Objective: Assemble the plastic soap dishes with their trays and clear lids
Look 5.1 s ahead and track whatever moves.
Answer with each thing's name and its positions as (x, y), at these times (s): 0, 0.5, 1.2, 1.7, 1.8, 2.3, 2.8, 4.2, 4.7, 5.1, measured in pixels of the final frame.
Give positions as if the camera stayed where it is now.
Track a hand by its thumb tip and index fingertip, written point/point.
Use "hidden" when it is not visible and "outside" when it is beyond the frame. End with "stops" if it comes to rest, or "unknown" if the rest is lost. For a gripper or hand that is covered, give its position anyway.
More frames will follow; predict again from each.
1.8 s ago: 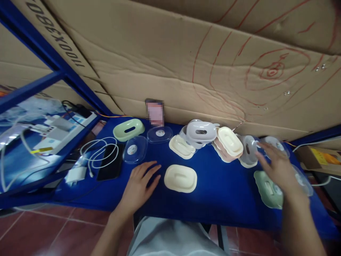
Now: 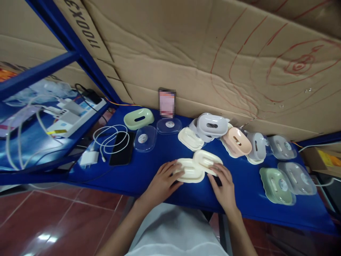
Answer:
cream tray: (189, 171) (166, 154) (166, 151) stops
cream tray: (208, 161) (211, 162) (197, 178) hidden hidden hidden hidden hidden hidden hidden
grey slotted soap dish: (213, 125) (213, 125) (208, 171) (199, 174) (199, 174) (199, 174) (199, 174) (201, 177) (199, 175) (291, 184)
clear lid with sticker: (145, 139) (145, 139) (145, 139) (145, 139) (145, 139) (147, 136) (148, 130) (201, 174) (199, 172) (292, 181)
left hand: (180, 180)/(185, 170) (166, 171)/(171, 163) (186, 185)/(194, 181) (189, 186)/(195, 184) (191, 186)/(196, 185) (156, 141)/(150, 133) (156, 137)/(149, 131) (192, 185)/(197, 184) (193, 184)/(197, 181) (181, 171)/(186, 162)
right hand: (210, 176)/(208, 169) (215, 146)/(215, 134) (215, 187)/(211, 182) (205, 189)/(201, 182) (205, 189)/(201, 182) (205, 185)/(202, 173) (205, 183)/(202, 173) (207, 190)/(207, 178) (206, 188)/(206, 173) (270, 192)/(302, 191)

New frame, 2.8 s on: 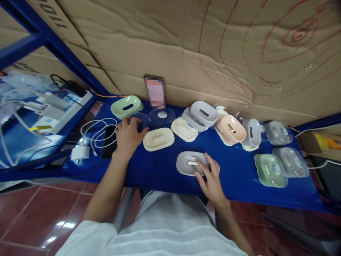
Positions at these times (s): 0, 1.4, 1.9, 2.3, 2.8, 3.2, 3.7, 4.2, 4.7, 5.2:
grey slotted soap dish: (192, 164) (195, 167) (193, 164) (283, 168) (286, 175) (287, 180) (289, 187) stops
clear lid with sticker: (139, 122) (195, 164) (193, 161) (285, 165) (287, 173) (289, 178) (292, 185) stops
green slotted soap dish: (127, 107) (127, 107) (127, 107) (127, 107) (127, 107) (127, 107) (117, 108) (126, 107) (156, 122) (192, 156)
left hand: (147, 129)/(139, 123) (185, 174)/(189, 173) (186, 174)/(189, 170) (174, 162)/(177, 152) (174, 159)/(178, 157) (168, 164)/(172, 162) (135, 112)/(137, 105) (131, 118)/(131, 109) (151, 130)/(154, 127) (150, 155)/(153, 151)
right hand: (198, 172)/(195, 163) (201, 178)/(199, 167) (199, 176)/(199, 162) (262, 177)/(293, 174) unknown

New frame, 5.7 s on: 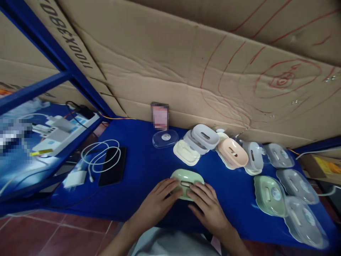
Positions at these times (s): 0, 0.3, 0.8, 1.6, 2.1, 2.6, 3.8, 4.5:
green slotted soap dish: (186, 183) (186, 182) (184, 182) (186, 183) (184, 186) (160, 173) (142, 146) (142, 146)
clear lid with sticker: (165, 138) (165, 138) (154, 153) (187, 180) (185, 184) (160, 172) (143, 144) (143, 144)
cream tray: (186, 153) (186, 153) (186, 153) (186, 153) (186, 153) (186, 153) (190, 176) (185, 178)
left hand: (173, 197)/(182, 192) (173, 194)/(179, 187) (154, 164)/(152, 155) (177, 194)/(180, 187) (180, 197)/(181, 188) (159, 182)/(158, 168) (175, 167)/(177, 161) (176, 167)/(177, 159)
right hand: (193, 202)/(186, 193) (195, 199)/(188, 188) (198, 197)/(197, 181) (198, 197)/(196, 181) (195, 199)/(195, 180) (187, 191)/(184, 172) (200, 176)/(195, 165) (196, 182)/(192, 170)

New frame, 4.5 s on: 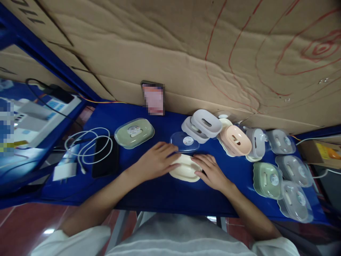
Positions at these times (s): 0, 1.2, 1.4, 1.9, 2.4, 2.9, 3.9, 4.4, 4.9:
clear lid with sticker: (185, 142) (185, 142) (185, 142) (180, 141) (186, 163) (182, 163) (153, 155) (147, 152) (147, 152)
grey slotted soap dish: (206, 123) (197, 150) (189, 161) (184, 163) (184, 165) (183, 166) (151, 157) (146, 155) (146, 155)
grey slotted soap dish: (196, 130) (196, 130) (196, 130) (196, 130) (196, 130) (196, 130) (212, 134) (218, 145) (199, 165)
cream tray: hidden (192, 126) (192, 126) (192, 126) (192, 126) (192, 126) (192, 126) (198, 129) (184, 174)
left hand: (175, 157)/(176, 149) (183, 177)/(185, 167) (182, 175)/(184, 166) (171, 151)/(179, 146) (178, 169)/(179, 160) (179, 185)/(190, 166) (151, 170)/(155, 161) (194, 147)/(200, 134) (179, 181)/(186, 179)
right hand: (196, 171)/(192, 159) (200, 164)/(198, 157) (193, 175)/(188, 169) (189, 179)/(184, 172) (192, 175)/(195, 157) (193, 173)/(190, 160) (201, 160)/(204, 145) (214, 154)/(215, 144) (198, 179)/(195, 171)

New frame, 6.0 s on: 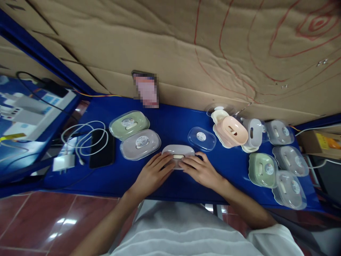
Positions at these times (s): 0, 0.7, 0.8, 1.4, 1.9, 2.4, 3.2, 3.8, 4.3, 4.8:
grey slotted soap dish: (178, 156) (180, 154) (180, 155) (184, 133) (187, 116) stops
clear lid with sticker: (201, 138) (180, 151) (179, 153) (183, 130) (186, 111) stops
peach slotted soap dish: (233, 131) (233, 131) (233, 131) (234, 131) (195, 145) (182, 135) (193, 146) (192, 145) (189, 142) (190, 143)
cream tray: (219, 117) (219, 117) (219, 117) (219, 117) (219, 117) (213, 130) (191, 157) hidden hidden hidden
clear lid with sticker: hidden hidden hidden (220, 110) (220, 110) (220, 110) (220, 110) (220, 110) (209, 127) (187, 140)
left hand: (170, 169)/(176, 165) (171, 165)/(170, 150) (170, 165)/(171, 151) (176, 144)/(182, 139) (188, 160)/(195, 154) (169, 151)/(172, 147) (184, 157)/(187, 154) (184, 153)/(187, 152) (180, 150)/(184, 146) (182, 152)/(183, 134)
right hand: (187, 169)/(179, 164) (186, 166)/(180, 157) (185, 166)/(178, 158) (212, 146)/(217, 133) (200, 157)/(197, 152) (213, 147)/(211, 141) (196, 160)/(192, 149) (205, 146)/(202, 133) (211, 129)/(212, 129) (190, 157)/(185, 145)

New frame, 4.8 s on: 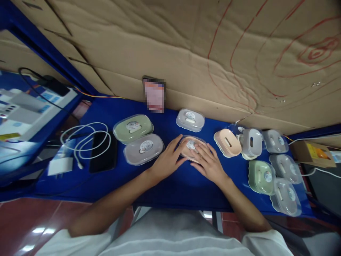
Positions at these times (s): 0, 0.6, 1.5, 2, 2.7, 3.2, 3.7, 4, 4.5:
peach slotted soap dish: (192, 149) (199, 146) (194, 149) (193, 149) (195, 121) (191, 115) stops
clear lid with sticker: (192, 146) (200, 144) (195, 147) (194, 146) (195, 117) (191, 110) stops
peach slotted soap dish: (228, 142) (228, 142) (228, 142) (228, 142) (227, 140) (210, 146) (219, 141) (217, 141) (192, 152)
cream tray: (224, 152) (224, 152) (224, 152) (224, 152) (222, 147) (206, 155) (193, 155) (193, 155) (191, 162)
left hand: (186, 157)/(188, 140) (189, 159)/(195, 144) (187, 157)/(191, 142) (185, 159)/(189, 147) (190, 134)/(188, 119) (188, 131)/(191, 114) (191, 166)/(190, 165) (183, 162)/(191, 157) (183, 160)/(189, 157)
right hand: (193, 162)/(189, 151) (204, 158)/(206, 144) (196, 163)/(200, 147) (198, 162)/(198, 149) (219, 150)/(225, 137) (213, 157)/(208, 148) (216, 151)/(217, 140) (217, 152)/(215, 146) (200, 164)/(196, 152)

